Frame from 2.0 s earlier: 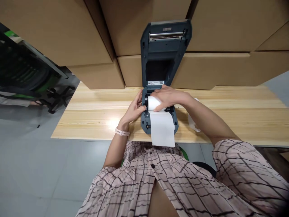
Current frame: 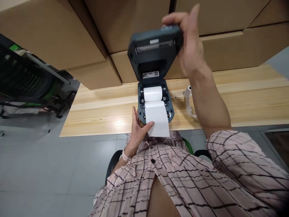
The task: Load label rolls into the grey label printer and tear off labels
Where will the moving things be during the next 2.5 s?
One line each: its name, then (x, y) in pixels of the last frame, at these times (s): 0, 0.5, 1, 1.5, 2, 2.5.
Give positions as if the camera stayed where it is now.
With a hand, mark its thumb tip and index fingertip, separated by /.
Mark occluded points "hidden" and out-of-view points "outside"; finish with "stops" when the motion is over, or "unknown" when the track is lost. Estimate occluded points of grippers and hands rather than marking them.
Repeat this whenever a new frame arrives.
grey label printer: (154, 83) (154, 99) (155, 99) (154, 100) (155, 100) (156, 90)
left hand: (153, 121)/(132, 105) (145, 106)/(134, 93) (142, 114)/(134, 103) (161, 130)/(158, 136) (138, 116)/(135, 105) (133, 102)/(133, 87)
right hand: (199, 12)/(159, 28) (170, 113)/(161, 105) (170, 115)/(161, 108) (166, 112)/(157, 104) (170, 112)/(166, 98) (182, 106)/(178, 77)

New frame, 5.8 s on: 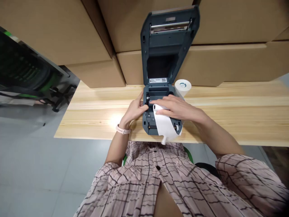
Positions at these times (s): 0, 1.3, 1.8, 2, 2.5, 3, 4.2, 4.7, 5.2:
grey label printer: hidden (161, 87) (161, 88) (162, 91) (167, 105) (162, 108) (163, 108) (166, 108) (162, 87)
right hand: (155, 110)/(149, 103) (159, 130)/(150, 124) (163, 129)/(155, 123) (215, 57)/(215, 35) (197, 94)/(172, 88) (176, 121)/(167, 107) (163, 131)/(159, 117) (179, 138)/(177, 106) (198, 16)/outside

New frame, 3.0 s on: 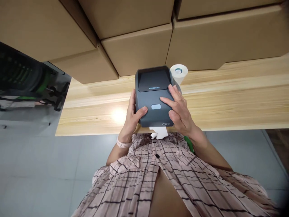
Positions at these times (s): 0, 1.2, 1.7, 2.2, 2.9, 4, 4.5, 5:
grey label printer: (155, 98) (155, 98) (157, 98) (153, 75) (153, 73) stops
large white label roll: (178, 74) (178, 74) (178, 74) (178, 74) (178, 74) (178, 74) (189, 69) (154, 91)
small white paper roll: (154, 99) (154, 99) (154, 99) (154, 99) (154, 99) (194, 88) stops
left hand: (146, 106)/(136, 87) (142, 124)/(145, 137) (127, 110)/(131, 113) (146, 92)/(141, 78) (147, 97)/(140, 78) (143, 96)/(136, 76) stops
right hand: (169, 111)/(159, 98) (156, 123)/(152, 108) (172, 128)/(168, 96) outside (148, 100)/(140, 97) (193, 87)/(190, 65) (184, 73)/(180, 59) (150, 102)/(150, 91)

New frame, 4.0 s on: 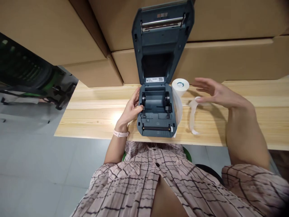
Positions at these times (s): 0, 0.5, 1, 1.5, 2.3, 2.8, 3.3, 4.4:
grey label printer: (157, 86) (157, 85) (156, 84) (156, 85) (156, 85) (156, 85) (159, 103) (158, 107)
large white label roll: (180, 87) (190, 85) (157, 102) stops
left hand: (146, 106)/(140, 86) (144, 105)/(138, 85) (145, 106)/(139, 85) (145, 106)/(140, 85) (144, 105)/(142, 87) (153, 128)/(136, 106) (146, 135)/(132, 112) (148, 119)/(138, 102)
right hand: (194, 102)/(191, 81) (186, 88)/(182, 75) (152, 112)/(152, 101) (151, 113)/(147, 101) (150, 139)/(142, 125) (193, 73)/(192, 50) unknown

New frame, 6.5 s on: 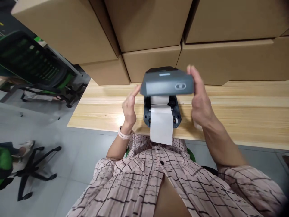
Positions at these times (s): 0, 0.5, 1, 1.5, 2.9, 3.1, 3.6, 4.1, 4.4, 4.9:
grey label printer: (163, 94) (160, 80) stops
large white label roll: (160, 99) (160, 99) (158, 98) (197, 83) (183, 86) stops
small white paper roll: (199, 99) (199, 99) (199, 99) hidden hidden (161, 103) stops
left hand: (134, 97)/(142, 86) (152, 103)/(146, 83) (148, 104)/(144, 85) (149, 104)/(148, 83) (149, 104)/(149, 83) (149, 103)/(149, 83) (149, 104)/(147, 83) (153, 101)/(147, 84) (155, 100)/(150, 83) (152, 96)/(150, 83)
right hand: (193, 99)/(189, 66) (173, 35)/outside (158, 104)/(145, 84) (192, 93)/(192, 55) unknown

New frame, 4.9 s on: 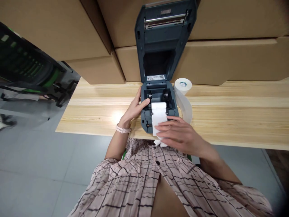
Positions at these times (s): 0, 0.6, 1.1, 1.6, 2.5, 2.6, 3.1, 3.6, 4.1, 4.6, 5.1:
grey label printer: (159, 82) (164, 95) (160, 105) (160, 104) (163, 104) (164, 101) (160, 83) (159, 84) (161, 98) (160, 83) (159, 83)
small white paper roll: (158, 106) (158, 106) (158, 106) (158, 106) (158, 106) (158, 106) (158, 106) (158, 106) (181, 103) (173, 76) (249, 90)
left hand: (150, 98)/(147, 83) (126, 109)/(121, 95) (152, 114)/(143, 96) (159, 146)/(154, 135) (136, 112)/(138, 104) (135, 108)/(140, 101) (152, 103)/(143, 85) (147, 102)/(130, 85) (147, 103)/(133, 84) (147, 103)/(133, 84) (147, 103)/(135, 84)
right hand: (163, 136)/(156, 133) (218, 66)/(182, 47) (171, 121)/(163, 109) (173, 121)/(164, 112) (184, 125)/(177, 102) (189, 124)/(189, 92) (194, 25)/outside (154, 104)/(149, 105) (185, 108)/(165, 92) (175, 83)/(161, 73) (243, 90)/(243, 73)

